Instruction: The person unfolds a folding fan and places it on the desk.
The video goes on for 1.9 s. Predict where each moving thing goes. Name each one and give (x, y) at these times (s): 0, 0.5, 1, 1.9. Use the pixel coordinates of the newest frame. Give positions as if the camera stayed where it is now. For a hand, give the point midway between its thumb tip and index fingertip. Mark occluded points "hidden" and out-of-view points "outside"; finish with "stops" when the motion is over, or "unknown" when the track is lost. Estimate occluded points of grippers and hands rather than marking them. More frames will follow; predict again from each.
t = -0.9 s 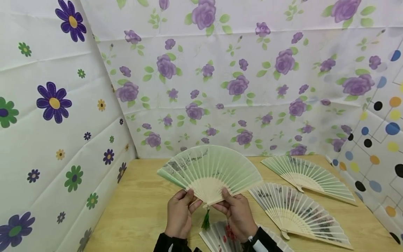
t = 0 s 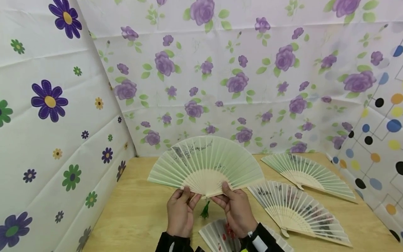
light green folding fan with tassel: (206, 165) (202, 162) (195, 165) (167, 176)
right hand: (219, 180) (216, 177) (212, 175) (184, 179)

